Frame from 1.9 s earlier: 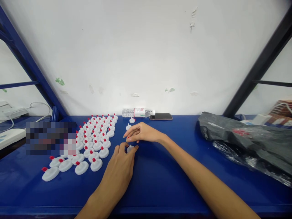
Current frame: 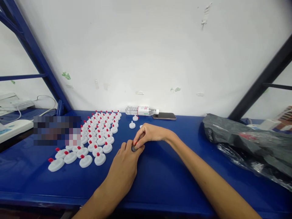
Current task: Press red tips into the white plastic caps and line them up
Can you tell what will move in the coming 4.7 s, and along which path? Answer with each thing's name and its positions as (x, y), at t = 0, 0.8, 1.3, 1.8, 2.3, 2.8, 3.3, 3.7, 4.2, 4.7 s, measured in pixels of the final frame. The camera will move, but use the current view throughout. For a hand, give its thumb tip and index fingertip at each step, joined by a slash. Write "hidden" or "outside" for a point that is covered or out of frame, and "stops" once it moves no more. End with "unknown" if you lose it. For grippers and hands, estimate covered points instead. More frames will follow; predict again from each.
white plastic cap: (134, 148) (133, 147) (124, 152) (115, 154) stops
small red tip: (135, 144) (132, 141) (123, 146) (113, 148) stops
white plastic cap: (141, 127) (141, 127) (141, 127) (141, 127) (141, 127) (141, 127) (141, 127) (141, 127) (143, 128) (141, 142)
small red tip: hidden hidden hidden hidden hidden hidden hidden (139, 120) (135, 127) (127, 130)
left hand: (131, 156)/(143, 147) (141, 155)/(143, 159) (142, 157)/(145, 161) (142, 157)/(146, 159) (143, 158)/(145, 163) (144, 158)/(146, 162) (143, 159)/(146, 161) (143, 158)/(146, 162) (143, 158)/(146, 162) (136, 150)/(139, 139)
right hand: (137, 150)/(133, 146) (131, 147)/(129, 144) (121, 154)/(121, 150) (120, 155)/(115, 148) (127, 126)/(121, 131) (144, 121)/(139, 118) (140, 120)/(139, 119) (141, 119)/(141, 119) (137, 127)/(137, 127) (126, 129)/(130, 131)

